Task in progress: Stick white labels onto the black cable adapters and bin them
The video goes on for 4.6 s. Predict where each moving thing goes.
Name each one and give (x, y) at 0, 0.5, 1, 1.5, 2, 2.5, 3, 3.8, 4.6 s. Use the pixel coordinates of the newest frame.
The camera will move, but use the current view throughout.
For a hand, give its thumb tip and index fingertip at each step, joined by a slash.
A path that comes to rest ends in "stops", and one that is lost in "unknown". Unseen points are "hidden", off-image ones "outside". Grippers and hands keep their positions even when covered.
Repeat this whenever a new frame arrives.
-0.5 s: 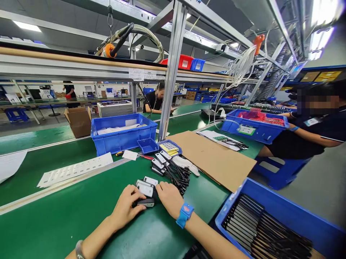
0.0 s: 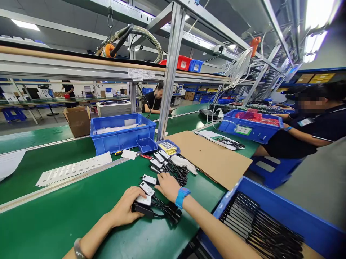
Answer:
bunch of black cable adapters: (147, 202) (146, 207) (145, 219) (145, 223) (139, 231) (148, 225) (144, 220) (137, 195) (146, 218)
left hand: (144, 214)/(147, 199) (143, 226)/(149, 203) (147, 243)/(147, 223) (141, 239)/(147, 229) (138, 247)/(136, 220) (148, 243)/(146, 205) (145, 242)/(137, 198) (151, 202)/(139, 174) (138, 195)/(139, 182)
right hand: (157, 186)/(155, 184) (155, 201)/(154, 195) (159, 203)/(149, 192) (157, 212)/(150, 201) (145, 227)/(143, 221) (164, 170)/(163, 171) (154, 221)/(149, 202) (131, 216)/(138, 182) (159, 189)/(150, 180)

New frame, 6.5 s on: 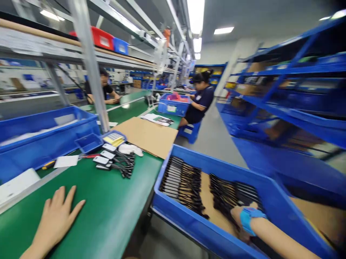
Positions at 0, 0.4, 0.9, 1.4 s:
bunch of black cable adapters: hidden (106, 165) (92, 198) (94, 207)
left hand: (79, 204)/(74, 189) (81, 207)/(72, 193) (91, 210)/(84, 183) (94, 224)/(84, 185)
right hand: (211, 201)/(213, 197) (109, 174)/(114, 165) (111, 198)/(108, 192) (109, 187)/(107, 189)

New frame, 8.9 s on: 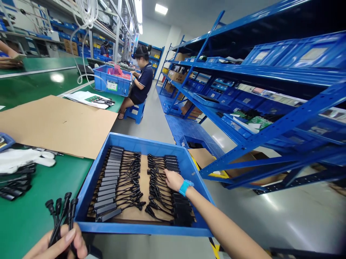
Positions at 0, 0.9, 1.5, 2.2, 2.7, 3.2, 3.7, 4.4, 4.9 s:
bunch of black cable adapters: (171, 176) (168, 169) hidden hidden hidden hidden hidden hidden hidden
bunch of black cable adapters: hidden (56, 253) outside hidden hidden hidden hidden hidden hidden
brown cardboard sheet: (59, 126) (59, 126) (64, 129) (72, 123) (107, 162) (83, 143) (163, 180) (142, 183) (141, 193)
right hand: (168, 178)/(164, 174) (160, 170)/(161, 166) (90, 164)/(92, 149) (102, 146)/(98, 146) (114, 185)/(106, 171) (132, 181)/(117, 166) (170, 201)/(150, 194) (159, 193)/(156, 174) (135, 178)/(134, 171)

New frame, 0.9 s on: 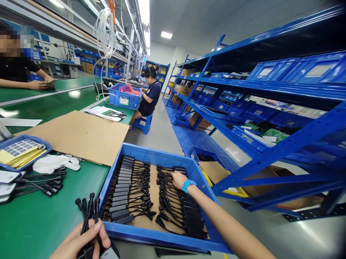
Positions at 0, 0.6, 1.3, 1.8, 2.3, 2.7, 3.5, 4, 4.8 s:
bunch of black cable adapters: (93, 234) (32, 250) outside outside outside outside outside outside outside
brown cardboard sheet: (81, 135) (87, 138) (96, 134) (125, 169) (110, 151) (177, 191) (156, 193) (153, 204) (102, 233)
left hand: (104, 219)/(104, 236) (66, 224)/(58, 244) (55, 188)/(54, 181) (111, 176)/(109, 169) (124, 187)/(119, 173) (144, 232)/(141, 215) (146, 216)/(131, 222) (134, 232)/(132, 218) outside
right hand: (171, 180)/(171, 176) (109, 169)/(110, 156) (122, 153)/(118, 153) (136, 185)/(128, 173) (150, 181)/(138, 169) (182, 210)/(162, 200) (170, 202)/(167, 183) (147, 185)/(146, 179) outside

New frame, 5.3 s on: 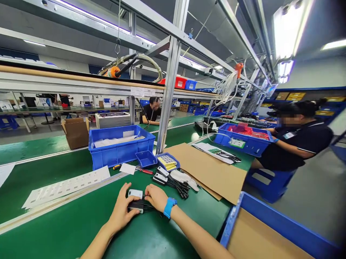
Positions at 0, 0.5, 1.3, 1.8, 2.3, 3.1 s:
bunch of black cable adapters: (137, 202) (146, 213) (145, 217) (146, 216) (145, 215) (143, 213)
left hand: (139, 211)/(139, 200) (143, 220)/(149, 204) (148, 235)/(146, 196) (149, 234)/(146, 196) unknown
right hand: (146, 199)/(145, 196) (169, 187)/(167, 182) (157, 202)/(149, 196) (163, 200)/(157, 197) (163, 183)/(158, 176) (140, 243)/(139, 192)

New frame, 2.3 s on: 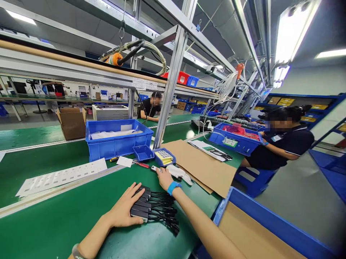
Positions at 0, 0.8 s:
right hand: (159, 176)/(154, 169) (135, 230)/(136, 184)

